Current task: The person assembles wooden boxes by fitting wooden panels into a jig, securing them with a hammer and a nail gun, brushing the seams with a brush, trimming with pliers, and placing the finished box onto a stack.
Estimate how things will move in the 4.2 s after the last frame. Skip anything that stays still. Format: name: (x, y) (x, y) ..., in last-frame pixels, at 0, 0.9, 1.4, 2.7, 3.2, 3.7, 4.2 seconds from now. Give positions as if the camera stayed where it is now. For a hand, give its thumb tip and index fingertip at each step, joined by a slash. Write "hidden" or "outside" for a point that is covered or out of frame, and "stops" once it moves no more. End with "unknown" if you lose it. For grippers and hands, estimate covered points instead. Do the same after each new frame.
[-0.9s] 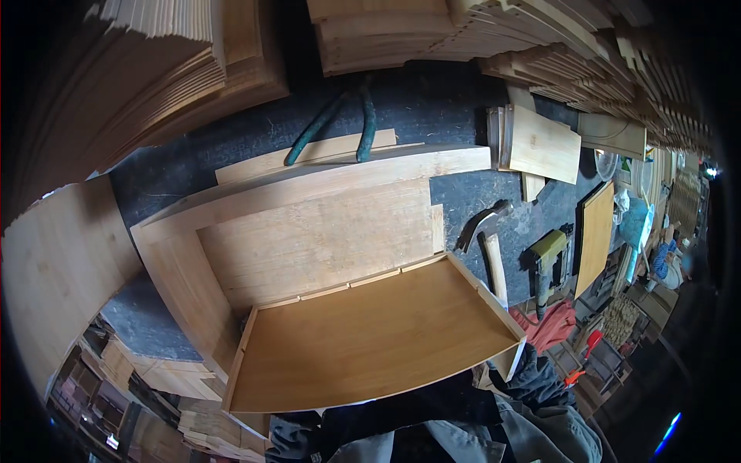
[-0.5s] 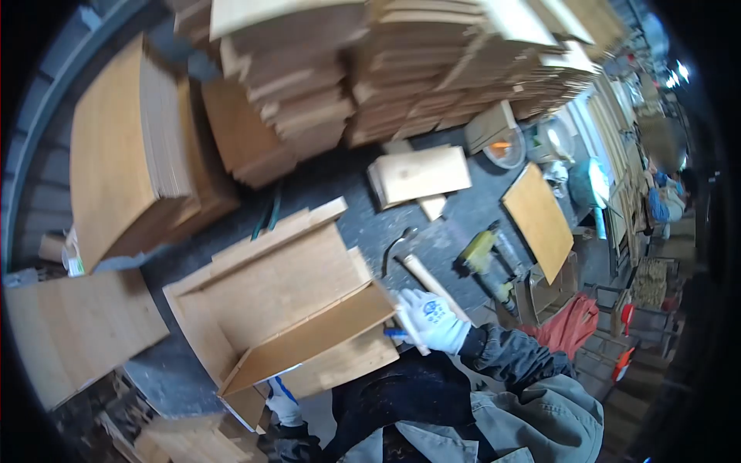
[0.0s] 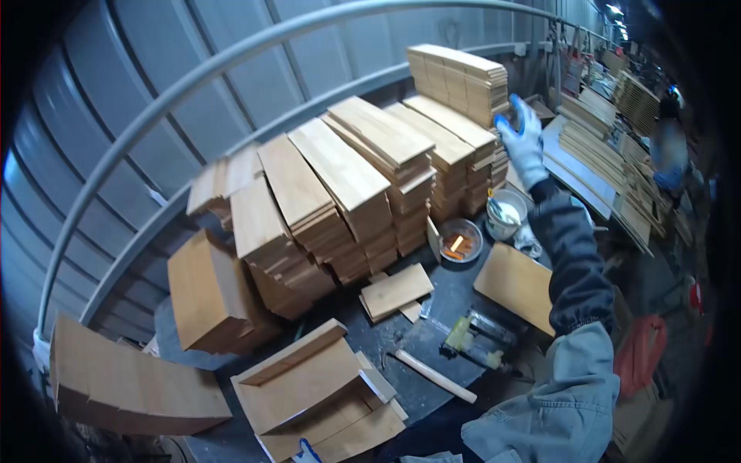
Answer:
long grooved wooden panel: (456, 81) (496, 43) (431, 356) (278, 443) (278, 443) (313, 427) (350, 401)
left hand: (309, 439)/(299, 435) outside/(229, 462) (386, 392)/(389, 377) outside/(255, 436) (283, 455)/(258, 435) (279, 452)/(250, 434) (354, 437)/(338, 398)
right hand: (499, 117)/(513, 95) (546, 72)/(549, 61) (561, 265)/(562, 233) (322, 442)/(287, 431) (321, 445)/(287, 432) (338, 442)/(295, 408) (381, 407)/(379, 355)

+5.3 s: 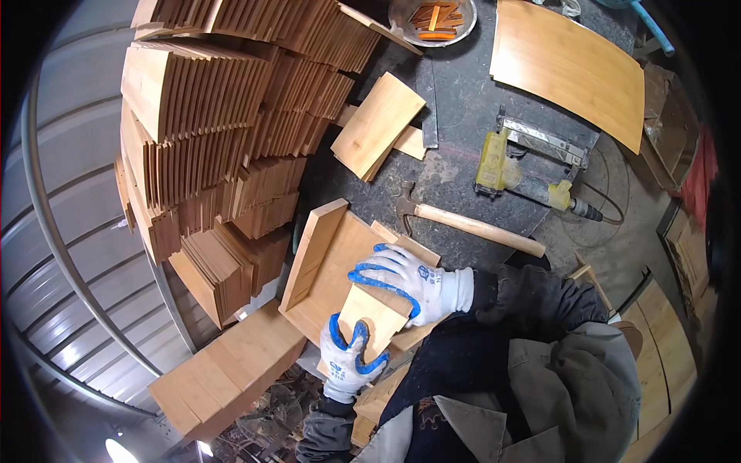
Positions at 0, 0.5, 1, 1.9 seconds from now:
partly assembled wooden box: (399, 336) (400, 338) (360, 378) (336, 329)
long grooved wooden panel: (372, 317) (370, 314) (335, 358) (353, 348)
left hand: (382, 355)/(362, 325) (384, 352)/(360, 321) (309, 378)/(273, 361) (330, 369)/(319, 348)
right hand: (388, 329)/(354, 279) (381, 325)/(358, 275) (357, 322)/(342, 255) (352, 296)/(335, 249)

